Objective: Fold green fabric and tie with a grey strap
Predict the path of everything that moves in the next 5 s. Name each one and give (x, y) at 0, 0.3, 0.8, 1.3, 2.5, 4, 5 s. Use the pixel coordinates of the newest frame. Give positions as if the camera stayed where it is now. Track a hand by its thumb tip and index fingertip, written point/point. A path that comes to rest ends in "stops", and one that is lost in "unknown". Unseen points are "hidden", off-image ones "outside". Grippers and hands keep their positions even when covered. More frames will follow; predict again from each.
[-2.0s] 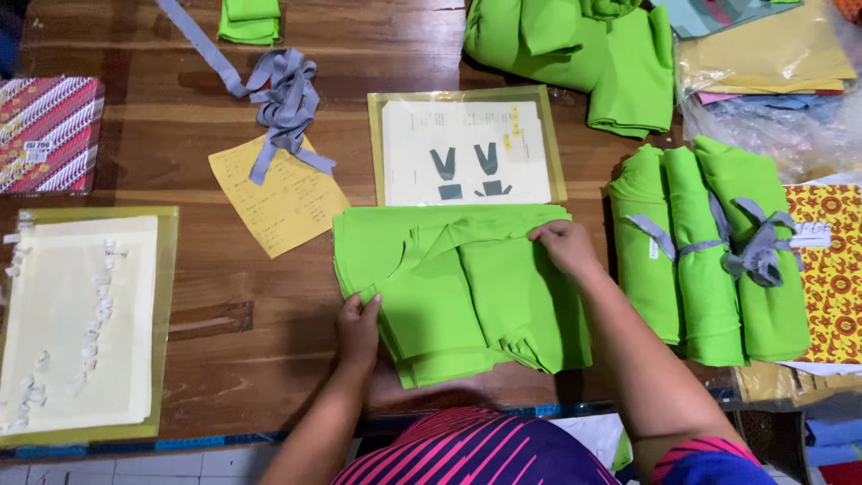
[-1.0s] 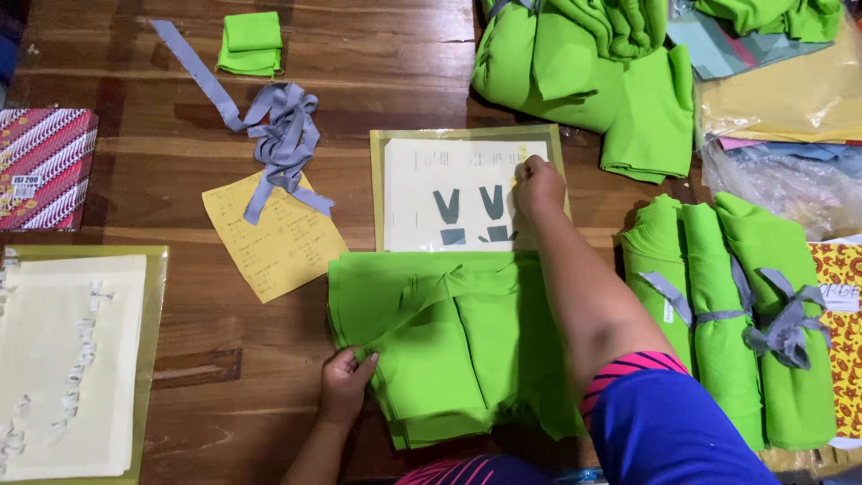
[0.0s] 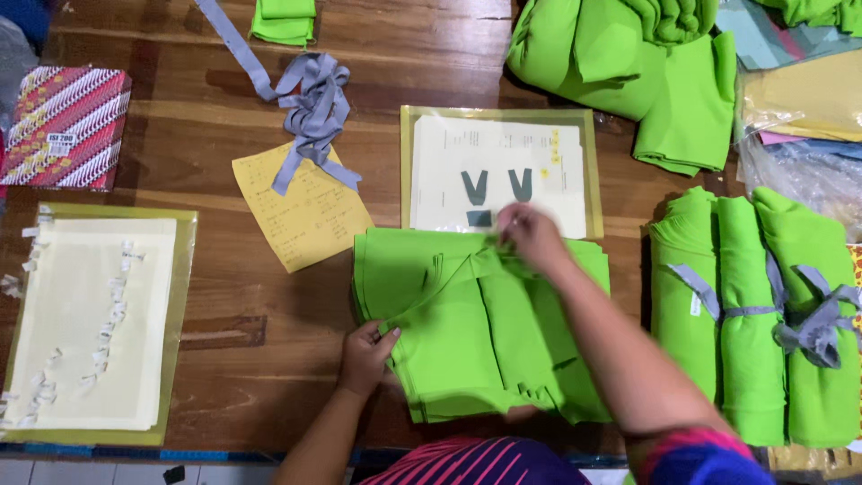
left hand: (389, 334)/(389, 329) (397, 326)/(395, 320) (434, 329)/(428, 325) (452, 331)/(449, 322) (397, 315)/(394, 312) (420, 331)/(420, 329) (477, 330)/(480, 328)
right hand: (503, 234)/(496, 233) (454, 320)/(452, 317) (438, 336)/(442, 322) (472, 327)/(471, 320) (556, 245)/(558, 240) (456, 329)/(455, 311) (480, 348)/(488, 328)

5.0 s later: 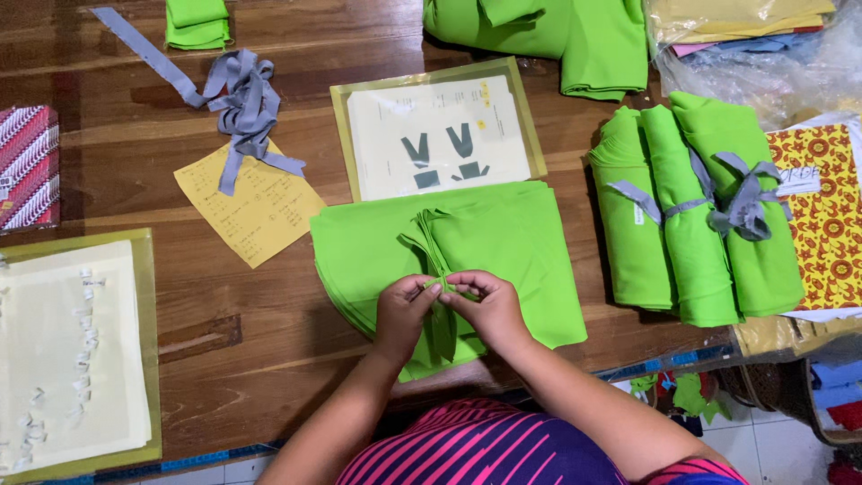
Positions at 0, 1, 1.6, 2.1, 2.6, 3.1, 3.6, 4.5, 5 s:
left hand: (437, 284)/(440, 282) (359, 267)/(362, 263) (366, 262)/(372, 266) (366, 266)/(371, 261) (381, 276)/(383, 276) (417, 278)/(419, 273) (360, 277)/(363, 270) (361, 281)/(363, 277) (361, 282)/(366, 283)
right hand: (443, 300)/(447, 280) (504, 183)/(502, 176) (494, 125)/(479, 125) (449, 249)/(441, 251) (423, 272)/(427, 270) (428, 289)/(433, 269) (509, 244)/(499, 242) (494, 107)/(488, 102) (499, 105)/(484, 106)

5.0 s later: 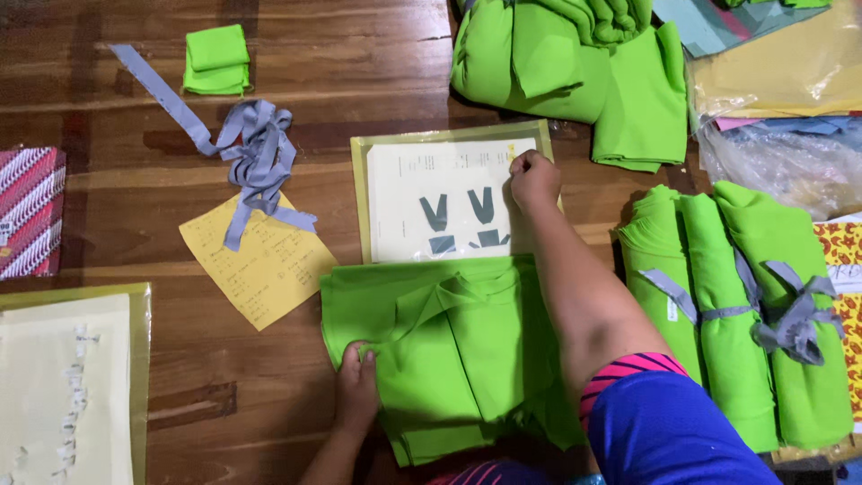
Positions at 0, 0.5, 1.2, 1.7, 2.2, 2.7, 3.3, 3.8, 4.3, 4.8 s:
stack of green fabric pieces: (448, 353) (464, 350) (464, 362) (465, 360) (455, 352) (450, 354) (453, 355) (464, 347) (466, 356) (466, 357)
small yellow sticker: hidden hidden hidden hidden hidden hidden (511, 155) (452, 363) (436, 357) (434, 355)
left hand: (370, 353)/(375, 353) (366, 353)/(370, 345) (410, 376)/(406, 371) (396, 359)/(397, 353) (375, 354)/(369, 350) (375, 367)/(370, 361) (372, 368)/(370, 363) (371, 358)/(365, 352) (402, 402)/(376, 375) (391, 426)/(378, 363)
right hand: (529, 173)/(514, 173) (440, 364)/(438, 364) (417, 388)/(415, 368) (462, 369)/(461, 357) (539, 265)/(541, 251) (522, 166)/(517, 157) (530, 168)/(514, 165) (454, 358)/(451, 357) (439, 357)/(441, 357) (439, 352)/(440, 354)

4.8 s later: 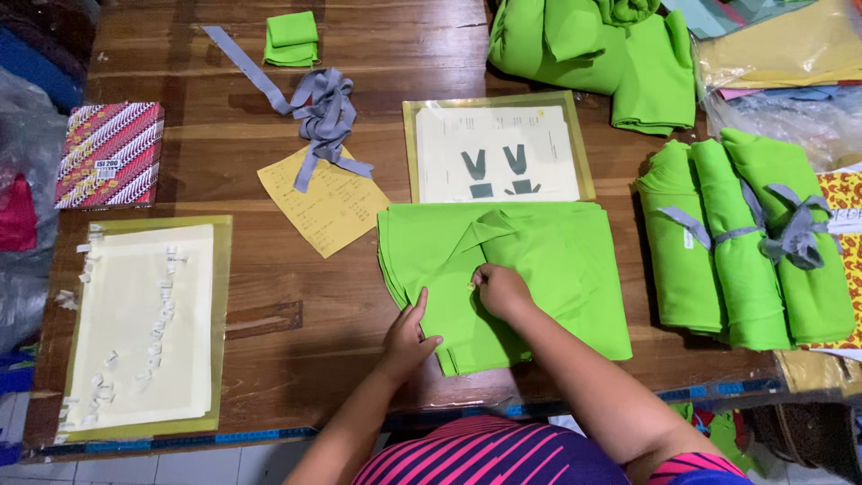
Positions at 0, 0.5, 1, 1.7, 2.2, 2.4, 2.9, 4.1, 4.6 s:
stack of green fabric pieces: (502, 283) (502, 285) (500, 282) (503, 278) (501, 280) (498, 282) (499, 285) (506, 299) (519, 295)
left hand: (435, 341)/(424, 287) (438, 348)/(422, 289) (437, 345)/(421, 286) (471, 306)/(477, 290) (470, 240)/(464, 242) (460, 238)/(459, 251) (468, 265)/(466, 276) (453, 300)/(440, 285) (472, 318)/(454, 267)
right hand: (477, 280)/(477, 284) (468, 283)/(472, 282) (469, 282)/(475, 280) (557, 291)/(588, 287) (499, 342)/(495, 316) (549, 254)/(548, 232) (495, 262)/(484, 232) (500, 262)/(507, 242) (536, 283)/(539, 253)

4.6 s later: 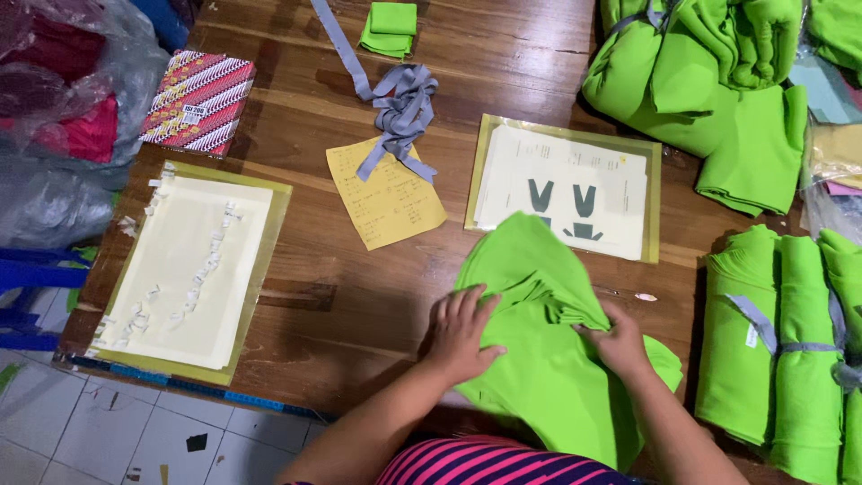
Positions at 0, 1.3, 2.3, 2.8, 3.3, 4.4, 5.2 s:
stack of green fabric pieces: (555, 339) (526, 318) stops
left hand: (502, 351)/(498, 295) (485, 316)/(473, 289) (497, 294)/(494, 276) (500, 266)/(504, 272) (492, 248)/(500, 252) (512, 273)/(520, 250) (513, 253)/(514, 227)
right hand: (575, 330)/(586, 301) (565, 292)/(572, 271) (574, 290)/(570, 271) (610, 255)/(594, 275) (576, 257)/(570, 244) (562, 234)/(553, 225) (556, 222)/(548, 219)

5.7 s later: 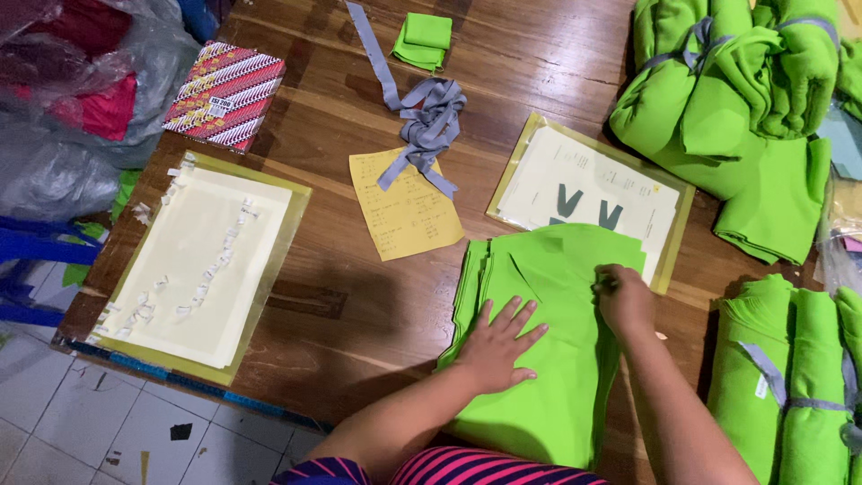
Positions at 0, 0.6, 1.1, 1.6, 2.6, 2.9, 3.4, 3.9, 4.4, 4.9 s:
stack of green fabric pieces: (539, 344) (541, 342) (534, 346) (549, 335) (540, 323) stops
yellow plastic folder with white labels: (203, 267) (203, 267) (203, 267) (203, 267) (203, 267) (202, 271) (260, 306) (278, 302) (346, 247) (344, 252)
left hand: (538, 371)/(546, 326) (538, 366)/(548, 324) (525, 384)/(524, 339) (490, 419)/(499, 371) (291, 345)/(265, 321) (262, 358)/(253, 331) (298, 397)/(300, 387) (275, 398)/(231, 398) (325, 350)/(296, 333) (329, 352)/(301, 336)
right hand: (598, 286)/(598, 273) (587, 345)/(603, 333) (581, 322)/(596, 330) (511, 289)/(512, 274) (305, 269)/(305, 256) (273, 247)/(275, 252) (364, 263)/(363, 233) (406, 273)/(394, 251) (451, 226)/(442, 217) (413, 185)/(406, 174)

